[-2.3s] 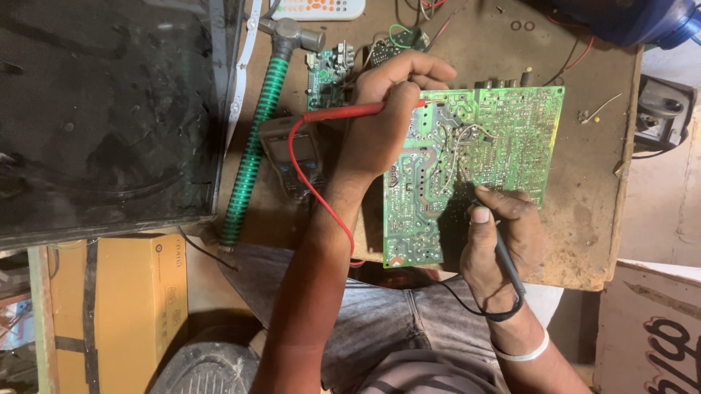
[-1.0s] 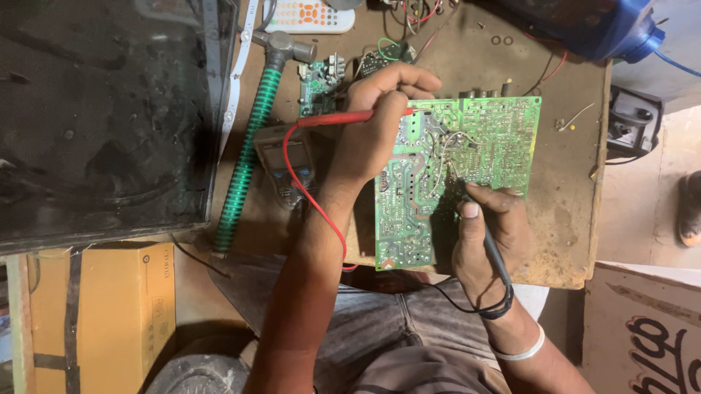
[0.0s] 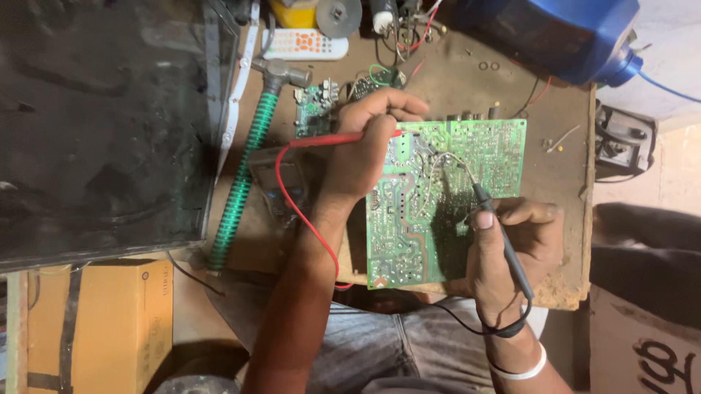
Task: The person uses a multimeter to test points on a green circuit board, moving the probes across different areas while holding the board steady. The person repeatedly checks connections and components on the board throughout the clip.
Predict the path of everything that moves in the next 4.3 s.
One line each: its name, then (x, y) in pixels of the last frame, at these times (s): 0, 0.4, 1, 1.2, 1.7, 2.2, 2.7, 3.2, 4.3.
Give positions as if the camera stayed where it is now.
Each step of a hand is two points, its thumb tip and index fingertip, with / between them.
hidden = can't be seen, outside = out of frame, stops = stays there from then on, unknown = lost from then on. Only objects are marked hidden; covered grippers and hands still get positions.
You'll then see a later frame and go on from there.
black multimeter probe: (503, 239) (474, 212) (452, 198) (453, 199) (459, 204) (471, 262) (496, 275) (557, 266) (551, 274)
right hand: (481, 215)/(503, 219) (465, 211)/(480, 195) (446, 205)/(452, 186) (446, 206)/(451, 186) (455, 209)/(462, 190) (462, 248)/(478, 239) (479, 247)/(497, 235) (520, 228)/(524, 226) (516, 234)/(520, 230)

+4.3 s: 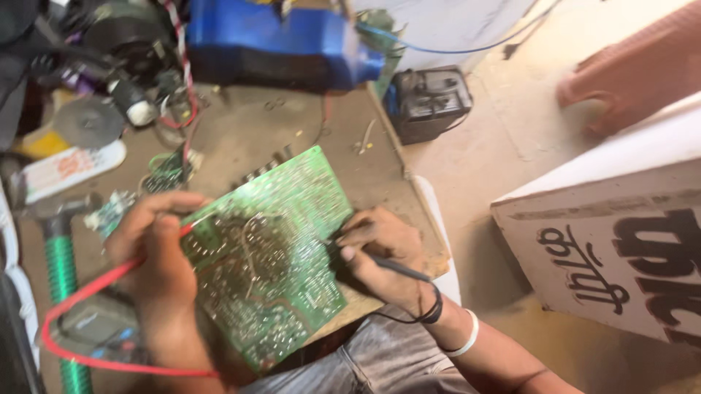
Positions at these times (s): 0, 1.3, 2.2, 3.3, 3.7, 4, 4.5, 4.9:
black multimeter probe: (386, 264) (342, 284) (325, 286) stops
red multimeter probe: (129, 266) (136, 262) (137, 262) (144, 257) stops
large green circuit board: (274, 257) (276, 240) stops
left hand: (169, 219)/(193, 200) (183, 216)/(203, 197) (183, 217)/(203, 198) (187, 211)/(208, 195) stops
right hand: (344, 249)/(347, 242) (298, 276)/(296, 261) (283, 280)/(276, 265) (286, 282)/(282, 272) (289, 280)/(284, 268) (290, 281)/(283, 270) (290, 281)/(286, 270) (287, 280)/(280, 269)

